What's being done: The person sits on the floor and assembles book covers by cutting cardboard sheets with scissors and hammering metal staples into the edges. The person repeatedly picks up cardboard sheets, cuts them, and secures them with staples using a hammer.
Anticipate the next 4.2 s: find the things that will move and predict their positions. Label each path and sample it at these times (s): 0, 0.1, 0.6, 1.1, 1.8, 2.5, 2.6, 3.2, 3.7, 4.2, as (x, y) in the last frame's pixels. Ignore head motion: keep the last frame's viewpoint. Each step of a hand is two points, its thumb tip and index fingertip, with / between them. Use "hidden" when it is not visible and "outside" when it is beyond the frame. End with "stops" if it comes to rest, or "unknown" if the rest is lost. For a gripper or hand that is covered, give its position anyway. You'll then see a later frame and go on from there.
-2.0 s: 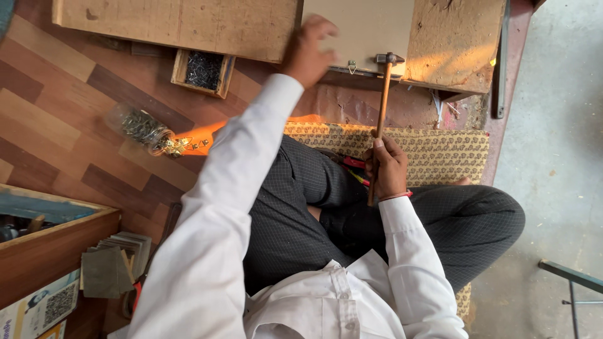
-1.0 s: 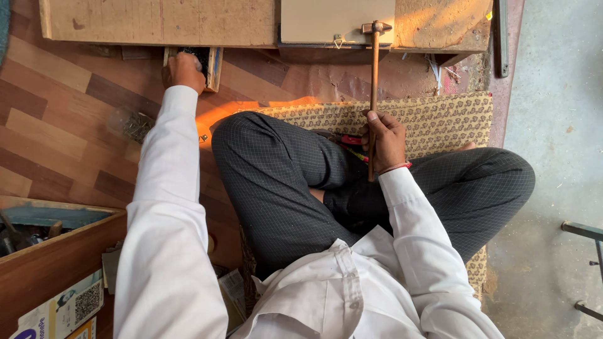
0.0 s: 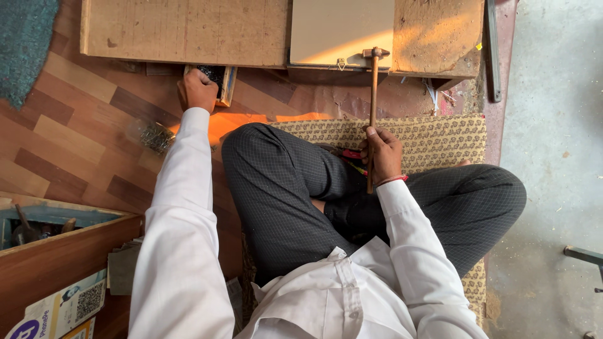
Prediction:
wooden-handled hammer: (373, 108) (373, 108) (373, 108) (367, 113) (372, 113) (374, 113) (374, 101) (378, 94) (384, 85) (379, 87)
square cardboard sheet: (342, 28) (342, 28) (342, 28) (342, 28) (345, 34) (342, 39) (341, 40) (342, 45) (339, 37) (339, 33)
left hand: (211, 80)/(208, 80) (207, 79)/(206, 79) (202, 77)/(201, 71) (298, 50)/(302, 46) (341, 58)/(339, 58) (340, 61)/(341, 64) (339, 60)/(340, 63) (341, 60)/(340, 61) (323, 57)/(326, 55) (327, 56)/(330, 52)
right hand: (370, 128)/(364, 130) (370, 128)/(364, 130) (366, 129)/(363, 131) (362, 134)/(361, 131) (364, 135)/(362, 132) (371, 143)/(363, 140) (374, 143)/(377, 134) (382, 141)/(387, 124) (384, 133)/(392, 117) (385, 132)/(391, 119)

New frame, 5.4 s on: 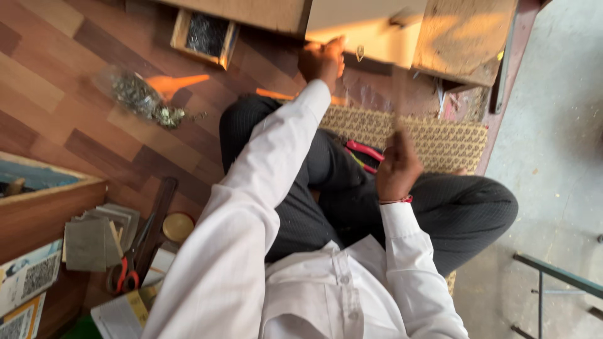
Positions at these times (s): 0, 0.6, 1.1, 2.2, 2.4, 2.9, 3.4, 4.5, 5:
wooden-handled hammer: (399, 89) (381, 99) (381, 99) (437, 105) (451, 104) (385, 90) (406, 76) (432, 100) (426, 94)
square cardboard sheet: (366, 24) (367, 14) (368, 18) outside (408, 9) (404, 4) (405, 10) (409, 7) outside
left hand: (345, 35)/(338, 51) (344, 34)/(334, 49) (344, 36)/(338, 48) (364, 8)/(362, 4) (360, 44)/(366, 44) (345, 17)/outside (341, 10)/outside (359, 10)/(361, 0) (436, 27)/outside
right hand: (389, 141)/(395, 127) (388, 140)/(395, 130) (390, 138)/(397, 128) (415, 134)/(408, 128) (421, 135)/(417, 128) (389, 134)/(397, 123) (401, 128)/(409, 112) (423, 118)/(417, 115) (410, 113)/(403, 113)

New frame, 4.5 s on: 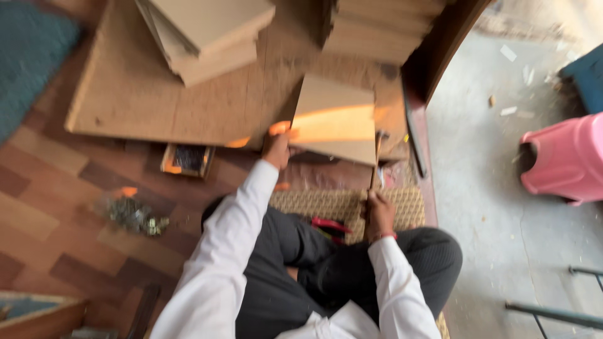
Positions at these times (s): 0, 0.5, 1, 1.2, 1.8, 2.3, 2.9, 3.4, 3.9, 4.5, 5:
wooden-handled hammer: (373, 177) (370, 174) (367, 171) (365, 172) (428, 180) (533, 218) (449, 217) (401, 195) (426, 156) (381, 119) (385, 116)
square cardboard sheet: (334, 120) (362, 66) hidden hidden hidden hidden hidden hidden hidden hidden hidden
red and yellow pliers: (327, 229) (327, 229) (327, 229) (327, 229) (337, 231) (323, 208) stops
black mobile phone: (336, 232) (336, 232) (336, 232) (336, 232) (336, 232) (339, 241) (324, 241) (311, 242) hidden hidden hidden
left hand: (301, 126)/(301, 120) (344, 131)/(338, 105) outside (397, 112)/(396, 90) (333, 216)/(336, 211) (337, 251)/(336, 247) (351, 238)/(352, 229) (311, 251)/(302, 250) (326, 213)/(322, 206) (223, 94)/(204, 82) (207, 42)/(182, 32)
right hand: (371, 192)/(366, 191) (359, 190)/(355, 191) (353, 188)/(350, 186) (352, 189)/(349, 187) (418, 222)/(422, 207) (503, 245)/(514, 236) (450, 271)/(452, 271) (415, 254)/(413, 248) (427, 188)/(432, 180) (389, 148)/(400, 133) (373, 164)/(377, 158)

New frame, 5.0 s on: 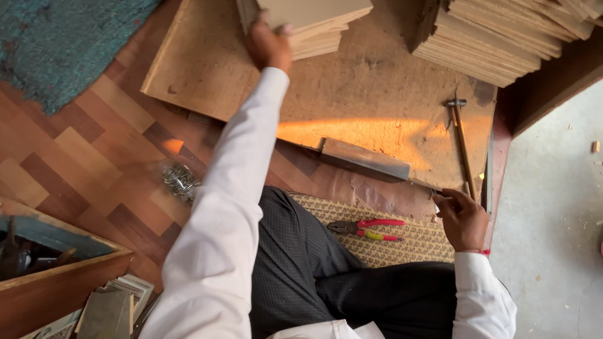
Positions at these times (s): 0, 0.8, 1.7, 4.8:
square cardboard sheet: (313, 11) (442, 116) (550, 223) (441, 104)
large black-handled scissors: (492, 326) (492, 326) (492, 326) (457, 173)
left hand: (290, 23)/(268, 7) (332, 31)/(344, 30) (474, 186)/(485, 189) (438, 66)/(434, 46)
right hand: (436, 198)/(443, 192) (447, 183)/(519, 171) (552, 214)/(476, 191) (423, 189)/(459, 178)

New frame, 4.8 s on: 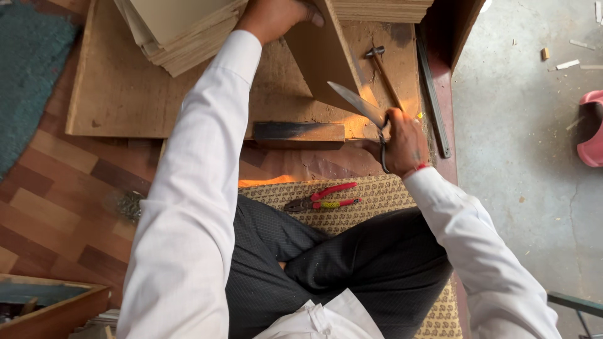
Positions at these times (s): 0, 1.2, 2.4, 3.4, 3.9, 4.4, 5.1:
square cardboard sheet: (325, 55) (339, 65) (343, 66) (361, 80) (342, 42) (327, 73) (310, 107)
large black-handled scissors: (375, 117) (373, 97) (380, 69) (446, 71) (429, 108) (401, 98) (438, 116)
left hand: (320, 20)/(312, 3) (337, 39)/outside (353, 59)/outside (350, 66)/outside (357, 40)/(371, 8) (335, 75)/(335, 31) (288, 42)/(283, 37)
right hand: (357, 143)/(388, 122) (345, 126)/(381, 109) (342, 97)/(385, 87) (388, 89)/(410, 67) (373, 123)/(396, 105) (361, 113)/(376, 101) (388, 126)/(397, 110)

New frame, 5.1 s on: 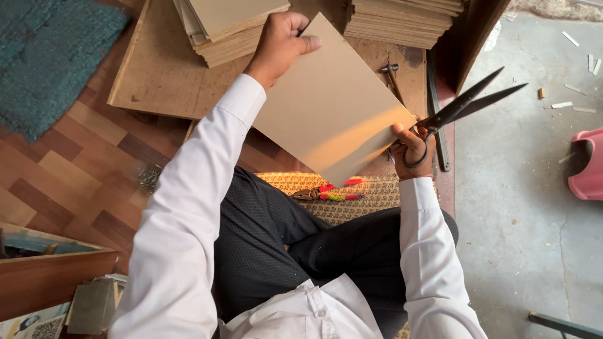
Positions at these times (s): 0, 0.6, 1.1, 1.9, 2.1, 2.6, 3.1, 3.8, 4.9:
square cardboard sheet: (330, 102) (341, 76) (339, 69) (335, 61) (334, 59) (333, 62) (329, 70) (332, 76) (327, 73)
large black-handled scissors: (443, 117) (421, 112) (401, 107) (416, 79) (405, 80) (398, 68) (390, 92) (406, 108) (392, 125)
left hand: (319, 42)/(316, 37) (336, 53)/(334, 39) unknown
right hand: (398, 127)/(406, 115) (380, 130)/(390, 129) (376, 127)/(409, 116) (388, 105)/(410, 92) (380, 99)/(410, 88) (375, 92)/(409, 85) (362, 136)/(382, 109) (371, 142)/(394, 124) (371, 147)/(393, 129)

